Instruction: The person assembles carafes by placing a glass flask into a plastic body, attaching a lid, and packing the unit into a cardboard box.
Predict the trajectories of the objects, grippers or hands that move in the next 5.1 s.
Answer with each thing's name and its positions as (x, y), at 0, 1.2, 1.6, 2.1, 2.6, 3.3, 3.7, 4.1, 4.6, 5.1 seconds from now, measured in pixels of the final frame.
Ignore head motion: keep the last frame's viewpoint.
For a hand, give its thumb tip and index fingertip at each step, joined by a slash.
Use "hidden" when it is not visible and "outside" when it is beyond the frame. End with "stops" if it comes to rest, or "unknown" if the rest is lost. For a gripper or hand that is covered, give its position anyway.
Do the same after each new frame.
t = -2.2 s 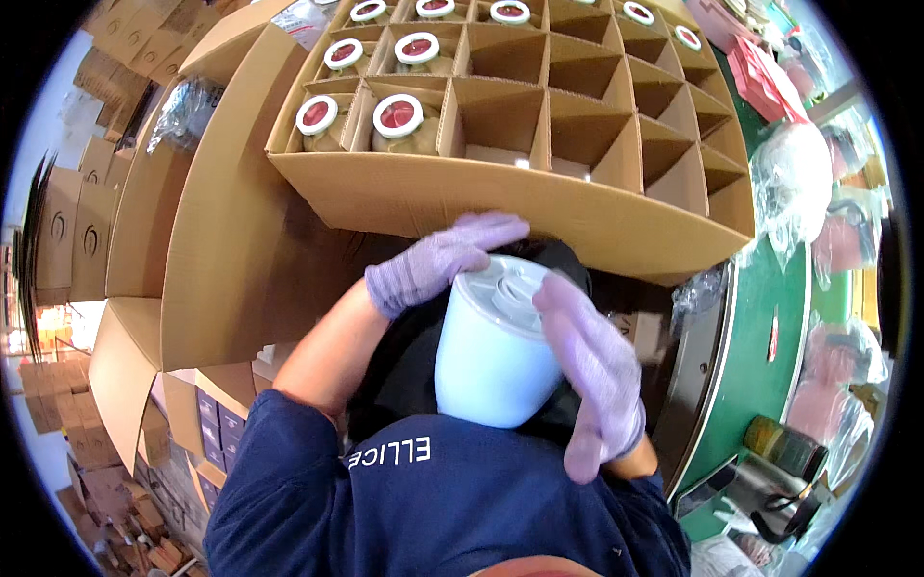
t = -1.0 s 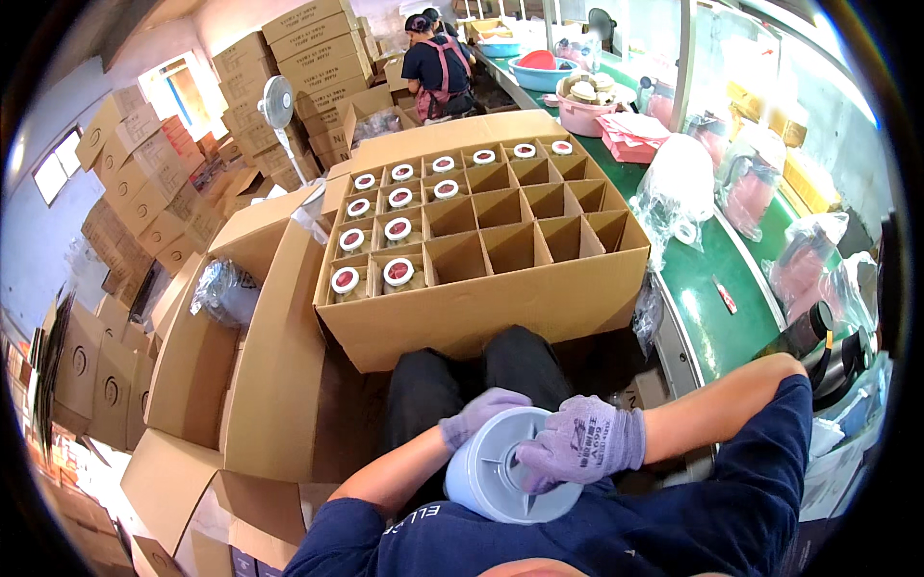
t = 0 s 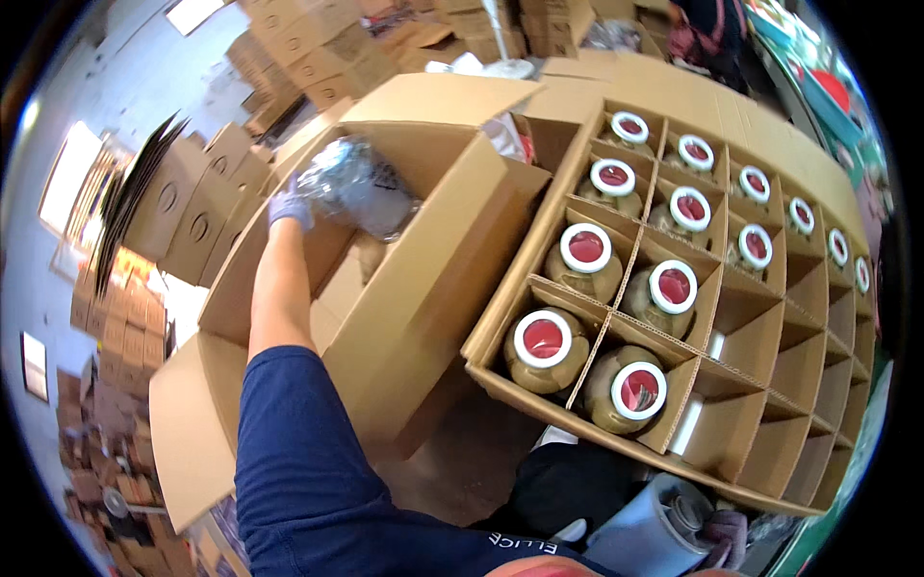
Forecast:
light blue carafe: (650, 534) outside outside outside (610, 574) hidden hidden hidden hidden hidden
clear plastic bag: (351, 183) (767, 445) (705, 420) (658, 496) (598, 560) hidden hidden hidden hidden hidden
light blue carafe body: (372, 202) hidden hidden hidden hidden hidden (277, 461) (277, 461) (395, 489) (309, 557)
large open cardboard box: (361, 281) (361, 281) (361, 281) (361, 281) (361, 281) (349, 291) (246, 477) (281, 489) (277, 501) (225, 545)
left hand: (303, 216)/(299, 174) (715, 542)/(746, 473) (568, 504)/(579, 496) (486, 573)/outside outside (326, 398)/(311, 365) (299, 548)/(278, 529) outside/(295, 556) (366, 437)/(362, 442) (317, 532)/(309, 526)

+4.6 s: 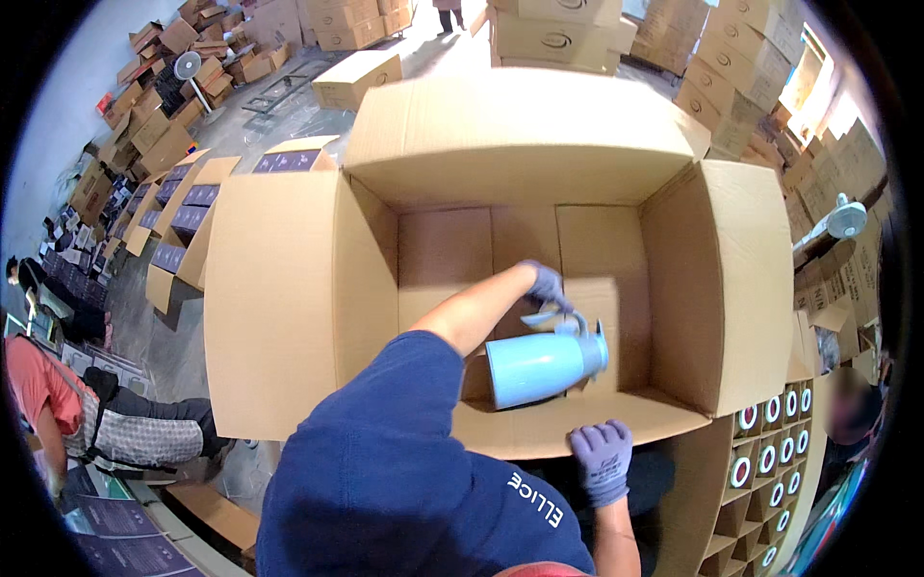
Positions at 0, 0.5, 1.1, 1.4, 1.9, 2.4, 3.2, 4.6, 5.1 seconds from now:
light blue carafe body: (543, 366) (441, 325) (640, 565) outside outside (650, 574) (634, 562) (614, 551) (614, 551)
large open cardboard box: (513, 274) (441, 230) (521, 223) stops
round grey base cap: hidden hidden hidden (672, 558) (669, 560) (659, 559) (657, 551) (758, 403) (771, 433)
silver glass flask: (739, 472) (739, 472) (739, 472) (739, 472) (739, 472) (739, 472) (739, 472) (728, 469) (761, 541)
left hand: (565, 317)/(545, 310) (432, 307)/(427, 293) (609, 528)/(620, 527) (684, 519)/(696, 519) (700, 537)/(699, 532) (688, 529)/(687, 532) (695, 507)/(681, 526) (749, 415)/(760, 400) (730, 537)/(764, 510)
right hand: (575, 445)/(576, 438) (481, 357)/(466, 332) (724, 555)/(723, 533) (640, 571)/(672, 574) outside outside outside (724, 472)/(740, 460) unknown

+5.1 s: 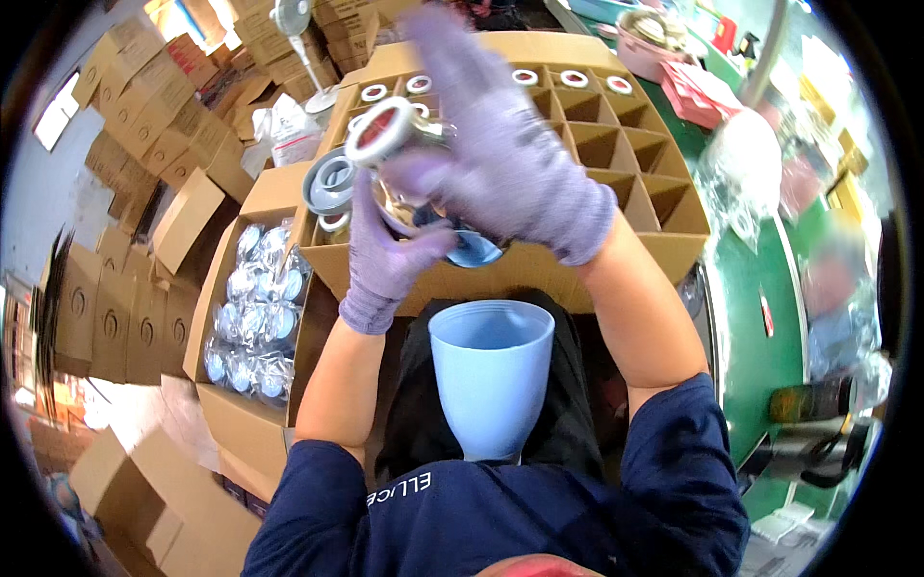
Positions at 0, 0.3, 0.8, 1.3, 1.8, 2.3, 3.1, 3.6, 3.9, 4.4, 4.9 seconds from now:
light blue carafe body: (491, 378) (491, 378) (491, 378) (549, 411) (560, 392) (558, 371) (514, 386) (514, 386) (514, 386) (527, 388) (524, 374)
round grey base cap: (331, 182) (331, 182) (331, 182) (331, 182) (331, 182) (331, 182) (346, 190) (479, 242) (492, 285) (526, 323) (521, 320)
silver glass flask: (426, 188) (479, 176) (571, 258) (640, 368) hidden hidden (522, 347) (522, 347) (522, 347) hidden hidden
left hand: (443, 234)/(415, 173) (395, 189)/(433, 157) (514, 337)/(490, 183) (466, 436)/(428, 358) (514, 412)/(488, 306) (456, 385)/(429, 308) (338, 183)/(301, 164) (482, 293)/(435, 259) (471, 306)/(453, 280) (479, 352)/(488, 338) (443, 299)/(471, 281)
right hand: (382, 172)/(410, 25) (623, 294)/(584, 203) (658, 241)/(580, 218) (652, 374)/(650, 314) (577, 425)/(578, 399) (600, 395)/(595, 360) (517, 319)/(521, 283) (508, 252)/(520, 207) (583, 280)/(575, 257) (552, 343)/(536, 338) (554, 364)/(545, 307)

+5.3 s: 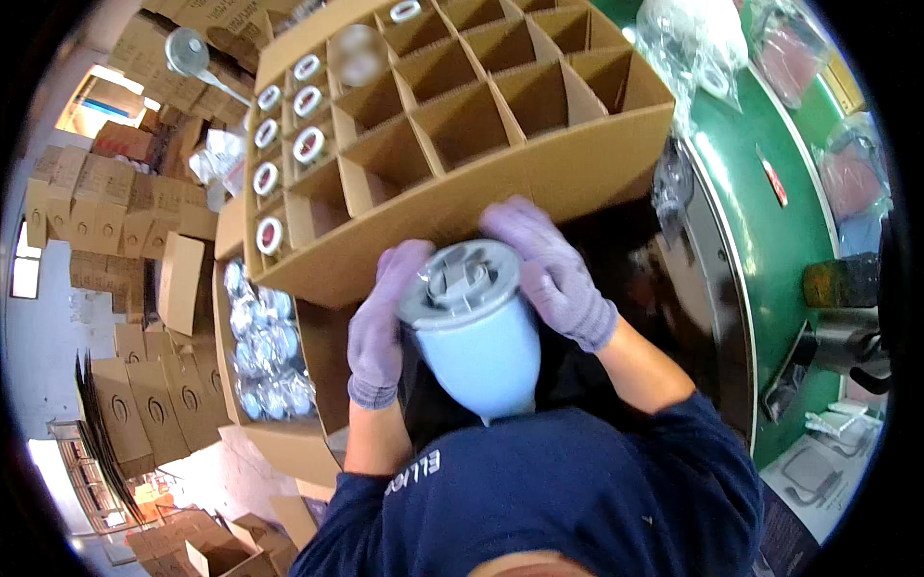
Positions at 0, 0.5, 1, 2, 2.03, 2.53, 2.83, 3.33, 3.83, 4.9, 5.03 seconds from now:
light blue carafe body: (476, 342) (471, 339) (464, 345) (468, 353) (469, 358) (500, 419) (484, 412) (466, 323) (469, 336) stops
round grey base cap: (459, 283) (463, 282) (450, 290) (459, 296) (460, 305) (506, 412) (487, 404) hidden hidden (460, 263) (460, 263)
clear plastic bag: hidden hidden hidden hidden hidden hidden hidden hidden (304, 387) (271, 181) (233, 126)
left hand: (388, 263)/(408, 237) (398, 277)/(424, 248) (391, 278)/(410, 252) (424, 277)/(455, 235) (440, 274)/(462, 234) (511, 353)/(520, 346) (445, 329)/(454, 336) (440, 360)/(424, 330) (347, 393)/(329, 392) (329, 267)/(273, 224) (315, 191)/(276, 170)
right hand: (511, 337)/(485, 249) (512, 358)/(478, 267) (486, 372)/(456, 274) (499, 332)/(482, 299) (498, 338)/(477, 303) (502, 440)/(498, 407) (485, 430)/(484, 400) (546, 251)/(547, 197) (605, 207)/(599, 188) outside (347, 222)/outside

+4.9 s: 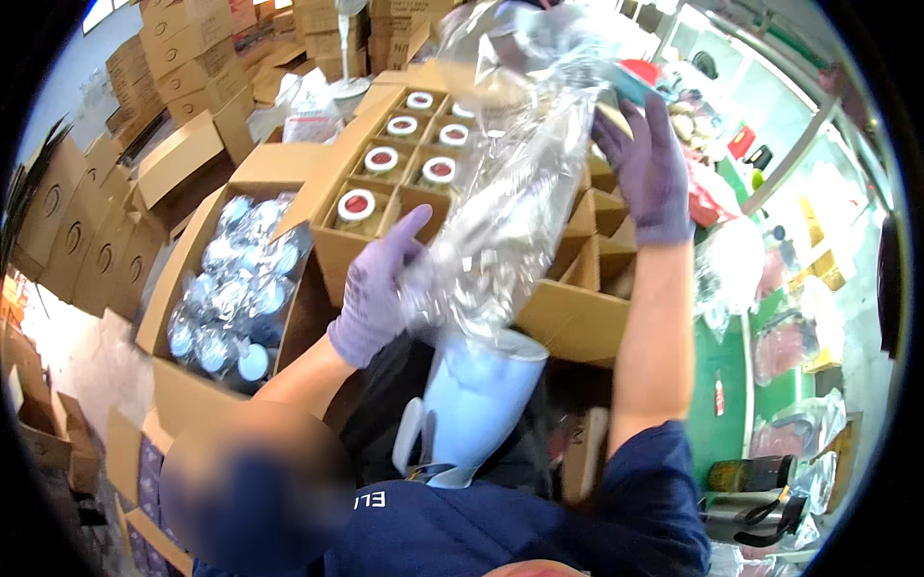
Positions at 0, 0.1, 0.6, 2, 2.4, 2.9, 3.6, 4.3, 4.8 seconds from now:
light blue carafe body: (476, 404) (476, 404) (476, 404) (498, 392) (790, 368) (787, 415) hidden hidden hidden
clear plastic bag: (505, 195) (530, 142) (563, 224) (510, 407) (799, 362) (796, 404) hidden hidden hidden
light blue carafe body: (253, 364) (253, 364) hidden hidden hidden hidden (255, 349) (499, 401) (489, 397)
left hand: (436, 276)/(423, 209) (491, 221)/(467, 178) (478, 263)/(483, 249) (293, 434)/(305, 426) (287, 354)/(272, 328) (268, 387)/(250, 358) (273, 350)/(235, 328) (418, 424)/(418, 412) (385, 332)/(409, 294)
right hand: (640, 113)/(640, 93) (553, 269)/(652, 162) (612, 262)/(607, 233) (519, 392)/(524, 379) (786, 364)/(792, 367) (772, 359)/(784, 379) (574, 377)/(576, 349) (506, 388)/(526, 359) (532, 412)/(528, 336)

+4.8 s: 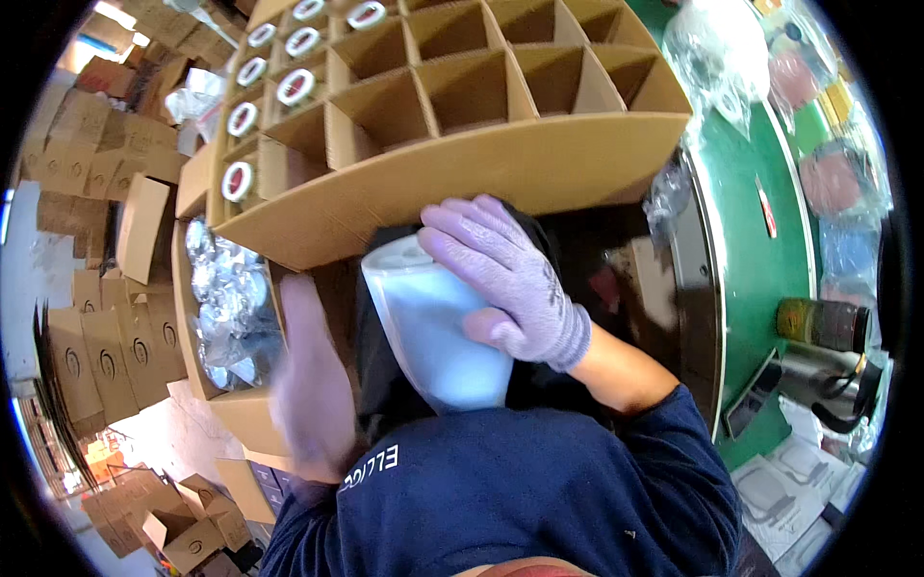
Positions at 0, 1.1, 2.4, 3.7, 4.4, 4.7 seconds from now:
silver glass flask: (240, 183) (240, 183) (240, 183) (167, 154) (576, 70) (509, 154)
round grey base cap: (416, 254) (418, 265) (328, 158) hidden (235, 164) (235, 164)
left hand: (282, 313)/(305, 246) (316, 263)/(329, 250) (298, 183)/(294, 135) (307, 181)/(134, 125) (488, 167)/outside (434, 133)/(418, 57)
right hand: (477, 346)/(445, 237) (489, 284)/(483, 225) (409, 140)/(381, 86) (182, 146)/(125, 52) (678, 156)/(573, 81) (616, 189)/(516, 109)

